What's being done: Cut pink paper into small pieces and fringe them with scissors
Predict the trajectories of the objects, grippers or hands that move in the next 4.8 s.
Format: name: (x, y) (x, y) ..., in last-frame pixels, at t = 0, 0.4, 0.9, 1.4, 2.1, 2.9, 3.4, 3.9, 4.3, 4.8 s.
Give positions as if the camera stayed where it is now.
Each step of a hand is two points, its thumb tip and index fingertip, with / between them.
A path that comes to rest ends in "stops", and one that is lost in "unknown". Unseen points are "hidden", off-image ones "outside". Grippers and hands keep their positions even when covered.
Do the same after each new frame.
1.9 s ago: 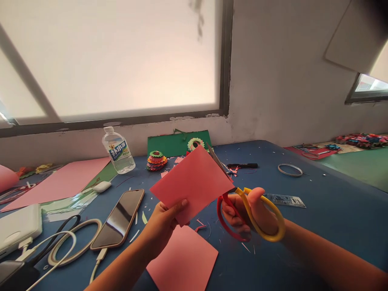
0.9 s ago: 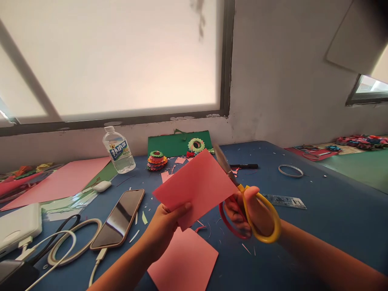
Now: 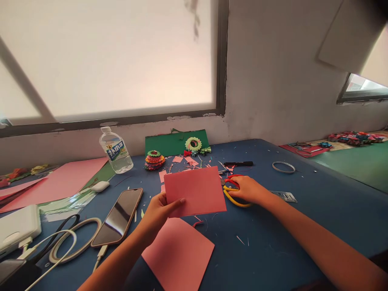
red and yellow handled scissors: (229, 187) (227, 187) (228, 189) (228, 189) (228, 189) (226, 188) (224, 180) (223, 189) (222, 200) (214, 202)
pink paper sheet: (195, 192) (186, 187) (181, 230) (174, 230) (184, 210) (151, 194) (163, 196) (166, 195) (170, 192) (171, 191)
stack of pink paper squares: (179, 255) (179, 255) (179, 255) (176, 248) (213, 174) (191, 260) stops
left hand: (188, 197)/(187, 195) (178, 190)/(180, 193) (166, 234)/(172, 218) (162, 219)/(157, 219) (171, 204)/(168, 209) (149, 175)/(150, 178) (157, 181)/(159, 182) (163, 183)/(164, 183) (167, 188)/(169, 184) (170, 187)/(171, 188)
right hand: (228, 192)/(226, 183) (227, 188)/(228, 183) (208, 237)/(200, 219) (201, 237)/(195, 212) (221, 175)/(221, 175) (227, 191)/(228, 186) (225, 183)/(227, 180) unknown

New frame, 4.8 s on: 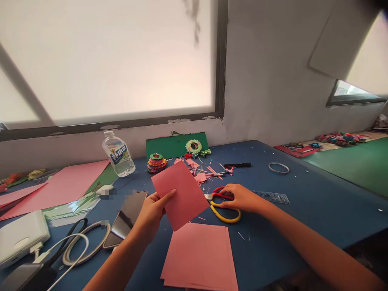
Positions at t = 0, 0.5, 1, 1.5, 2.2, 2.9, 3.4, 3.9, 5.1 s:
pink paper sheet: (180, 194) (174, 188) (215, 261) (212, 263) (216, 264) stops
clear plastic ruler: (269, 196) (251, 193) (223, 239) (216, 243) (213, 241) (216, 241) stops
black marker pen: (238, 165) (238, 165) (238, 165) (238, 165) (238, 165) (236, 165) (292, 287) (257, 249) (223, 214)
left hand: (178, 191)/(179, 191) (169, 192)/(169, 190) (218, 283)/(215, 263) outside/(216, 265) (214, 280)/(212, 249) (211, 279)/(212, 254) unknown
right hand: (220, 206)/(218, 195) (256, 196)/(256, 193) (234, 245)/(218, 238) (220, 260)/(205, 254) (234, 240)/(225, 233) (233, 159)/(230, 159) outside (244, 237)/(229, 235) (207, 213)/(201, 217)

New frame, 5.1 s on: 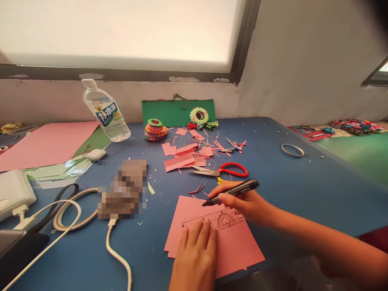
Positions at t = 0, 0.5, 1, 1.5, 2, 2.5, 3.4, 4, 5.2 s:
red and yellow handled scissors: (223, 172) (223, 172) (223, 172) (223, 172) (223, 172) (223, 172) (223, 172) (223, 172) (260, 156)
pink paper sheet: (222, 242) (222, 242) (222, 242) (222, 242) (222, 242) (222, 242) (222, 242) (214, 232) (205, 209)
black marker pen: (232, 192) (203, 201) (203, 204) (241, 192) (260, 187) (302, 226) outside (267, 167) (277, 160)
left hand: (200, 246)/(216, 227) (201, 244)/(216, 224) (202, 245)/(216, 221) (201, 243)/(215, 226) (198, 242)/(214, 226) (198, 259)/(173, 227) outside/(237, 243) (193, 232)/(186, 218) (196, 191)/(191, 196)
right hand: (220, 195)/(211, 197) (194, 204)/(189, 207) (195, 210)/(191, 215) (228, 194)/(226, 200) (246, 188)/(243, 195) (273, 217)/(259, 217) outside (270, 163)/(258, 152) (248, 161)/(251, 156)

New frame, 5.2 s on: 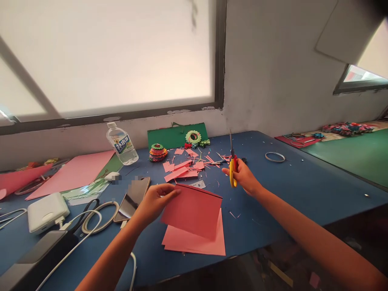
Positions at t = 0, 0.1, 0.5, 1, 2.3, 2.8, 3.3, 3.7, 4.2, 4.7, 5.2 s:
red and yellow handled scissors: (233, 164) (232, 161) (229, 154) (227, 159) hidden (209, 180) (209, 187) stops
pink paper sheet: (193, 210) (191, 197) (195, 163) (185, 166) (141, 162) (147, 157) (153, 152) (158, 154) stops
left hand: (182, 192)/(180, 198) (181, 180)/(180, 185) (183, 162)/(161, 148) (184, 180)/(188, 172) (168, 178)/(147, 160) unknown
right hand: (222, 168)/(228, 165) (216, 169)/(224, 167) (208, 162)/(220, 161) (219, 156)/(219, 166) unknown

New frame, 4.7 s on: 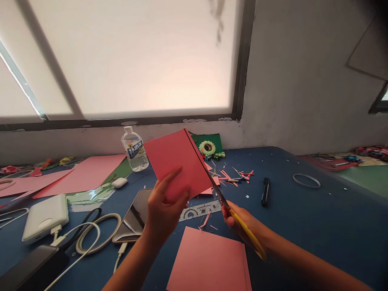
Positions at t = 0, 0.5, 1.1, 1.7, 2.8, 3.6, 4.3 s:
red and yellow handled scissors: (232, 213) (232, 214) (241, 198) (248, 187) (252, 183) (249, 202) (237, 210)
pink paper sheet: (178, 167) (177, 167) (185, 171) (215, 193) (213, 192) (201, 190) (173, 171)
left hand: (190, 187)/(180, 169) (190, 185)/(179, 168) (196, 205)/(186, 176) (190, 181)/(193, 179) (191, 181)/(193, 179) (207, 204)/(197, 180) (180, 180)/(174, 163)
right hand: (224, 219)/(223, 219) (221, 220)/(224, 222) (229, 199)/(219, 202) (230, 191)/(227, 185) (234, 186)/(238, 186) (228, 200)/(229, 209) (238, 218)/(233, 219)

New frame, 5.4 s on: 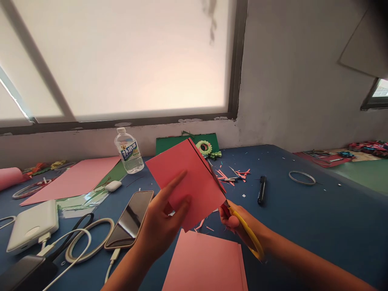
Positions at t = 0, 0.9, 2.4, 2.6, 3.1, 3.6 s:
red and yellow handled scissors: hidden (232, 215) (235, 208) (234, 204) (237, 188) (227, 208)
pink paper sheet: (186, 183) (193, 193) (204, 204) (203, 202) (181, 184) (185, 187)
left hand: (192, 196)/(184, 173) (191, 196)/(188, 181) (202, 208)/(205, 189) (199, 205)/(202, 187) (182, 186)/(178, 173) (189, 189)/(183, 175)

